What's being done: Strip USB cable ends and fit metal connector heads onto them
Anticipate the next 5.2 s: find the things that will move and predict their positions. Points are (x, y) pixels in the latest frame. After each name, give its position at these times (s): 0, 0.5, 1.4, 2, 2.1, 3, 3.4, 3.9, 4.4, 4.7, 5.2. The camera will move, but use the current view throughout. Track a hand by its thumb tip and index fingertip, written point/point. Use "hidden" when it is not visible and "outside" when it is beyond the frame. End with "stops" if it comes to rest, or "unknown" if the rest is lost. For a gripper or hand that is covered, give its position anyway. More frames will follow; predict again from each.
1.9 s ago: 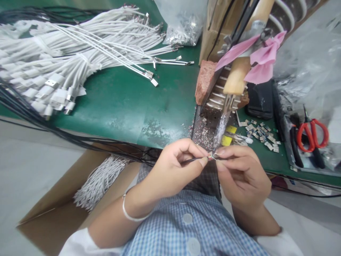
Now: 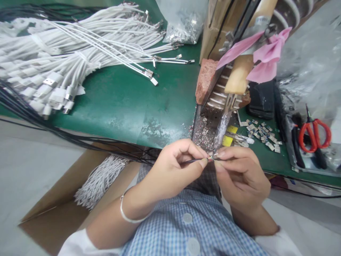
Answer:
black USB cable: (188, 162) (188, 161) (189, 162) (188, 161) (188, 160) (189, 157) (189, 157) (190, 162) (191, 172) (191, 176) (193, 179)
small metal connector head: (215, 156) (216, 155) (216, 157) (215, 157) (215, 157) (215, 155) (215, 154) (215, 159) (216, 169) (215, 168) (219, 172)
left hand: (208, 163)/(202, 164) (210, 161)/(203, 163) (210, 167)/(205, 164) (209, 162)/(204, 164) (207, 159)/(204, 163) (205, 156)/(202, 161) (207, 157)/(202, 162) (205, 161)/(202, 167) (202, 172)/(203, 180) (203, 176)/(205, 181) (206, 179)/(208, 185)
right hand: (217, 164)/(219, 169) (218, 163)/(219, 166) (218, 165)/(219, 169) (218, 164)/(221, 170) (219, 163)/(221, 169) (218, 159)/(219, 166) (217, 159)/(220, 166) (218, 164)/(220, 171) (217, 175)/(222, 175) (210, 176)/(215, 178) (221, 173)/(222, 182)

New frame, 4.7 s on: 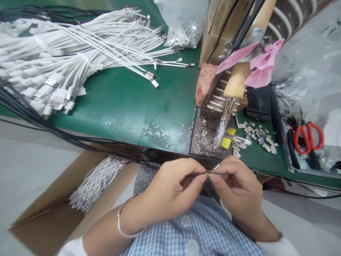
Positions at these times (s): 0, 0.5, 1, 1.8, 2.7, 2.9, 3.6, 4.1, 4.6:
black USB cable: (191, 176) (193, 180) (194, 175) (192, 175) (191, 172) (191, 169) (192, 161) (192, 161) (191, 166)
small metal connector head: (215, 169) (218, 172) (215, 173) (212, 170) (214, 169) (214, 165) (216, 156) (216, 156) (214, 161)
left hand: (203, 176)/(205, 181) (206, 179)/(208, 186) (204, 177)/(208, 177) (201, 174)/(207, 174) (202, 171)/(206, 172) (202, 168)/(207, 170) (204, 161)/(209, 163) (205, 161)/(208, 163) (202, 166)/(206, 168)
right hand: (210, 176)/(214, 178) (220, 173)/(222, 182) (222, 174)/(224, 173) (219, 174)/(210, 170) (228, 175)/(231, 174) (217, 174)/(222, 179) (216, 165)/(218, 168) (216, 164)/(217, 169) (214, 170)/(215, 176)

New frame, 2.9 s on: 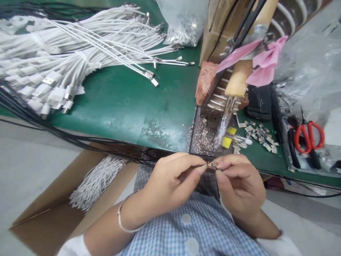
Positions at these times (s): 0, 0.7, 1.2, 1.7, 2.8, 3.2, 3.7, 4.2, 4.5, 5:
black USB cable: (191, 169) (192, 161) (192, 161) (191, 166) (190, 178) (193, 184) (190, 178) (189, 172) (186, 164) (189, 159)
small metal connector head: (214, 165) (216, 156) (216, 156) (214, 161) (210, 170) (210, 176) (210, 177) (210, 172) (211, 166) (215, 159)
left hand: (202, 168)/(207, 170) (204, 161)/(209, 162) (205, 161)/(208, 162) (202, 166)/(206, 167) (200, 177)/(206, 178) (198, 178)/(207, 182) (199, 177)/(204, 183) (198, 172)/(201, 179) (202, 164)/(200, 175) (204, 158)/(205, 167)
right hand: (218, 173)/(222, 179) (216, 165)/(218, 167) (216, 164)/(217, 169) (214, 170)/(215, 175) (209, 176)/(208, 179) (213, 180)/(211, 187) (219, 180)/(219, 176) (224, 172)/(219, 174) (217, 178)/(213, 176) (219, 165)/(224, 172)

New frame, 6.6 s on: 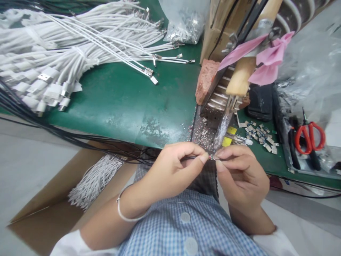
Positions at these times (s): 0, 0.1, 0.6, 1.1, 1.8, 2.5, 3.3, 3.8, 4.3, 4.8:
black USB cable: (189, 158) (189, 158) (192, 159) (193, 161) (192, 162) (192, 171) (188, 190) (188, 196) (192, 193) (189, 198)
small metal connector head: (215, 157) (215, 158) (213, 157) (213, 158) (213, 159) (212, 165) (211, 186) (214, 191) (213, 192) (212, 194)
left hand: (205, 156)/(205, 167) (205, 157)/(207, 165) (203, 156)/(206, 161) (204, 158)/(209, 162) (201, 159)/(207, 162) (202, 166)/(207, 171) (201, 191)/(205, 194) (202, 196)/(205, 198) (200, 193)/(204, 194) (201, 194)/(198, 202)
right hand: (218, 163)/(221, 171) (218, 164)/(221, 170) (213, 164)/(217, 169) (214, 164)/(216, 171) (212, 164)/(219, 177) (212, 170)/(213, 181) (219, 189)/(219, 196) (221, 193)/(222, 201) (222, 194)/(221, 201) (219, 189)/(222, 203)

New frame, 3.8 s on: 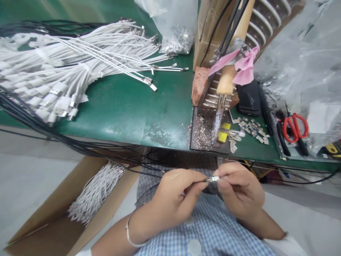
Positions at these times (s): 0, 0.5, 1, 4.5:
black USB cable: (193, 185) (196, 183) (194, 187) (170, 188)
red-handled scissors: (293, 124) (293, 124) (293, 124) (215, 208)
left hand: (205, 184)/(208, 185) (203, 182)/(207, 183) (204, 181)/(202, 191) (185, 179)/(187, 188)
right hand: (221, 179)/(222, 185) (222, 180)/(222, 185) (219, 176)/(223, 187) (213, 204)/(194, 213)

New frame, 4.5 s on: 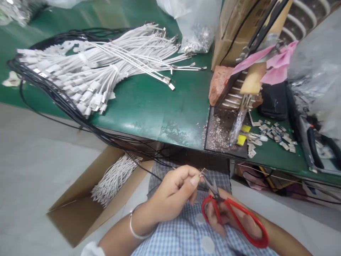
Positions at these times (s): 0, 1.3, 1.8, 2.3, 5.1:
left hand: (199, 176)/(200, 186) (197, 180)/(203, 184) (197, 179)/(202, 180) (195, 182)/(200, 182) unknown
right hand: (227, 206)/(205, 212) (232, 217)/(209, 214) (232, 215)/(208, 214) (234, 192)/(215, 219) unknown

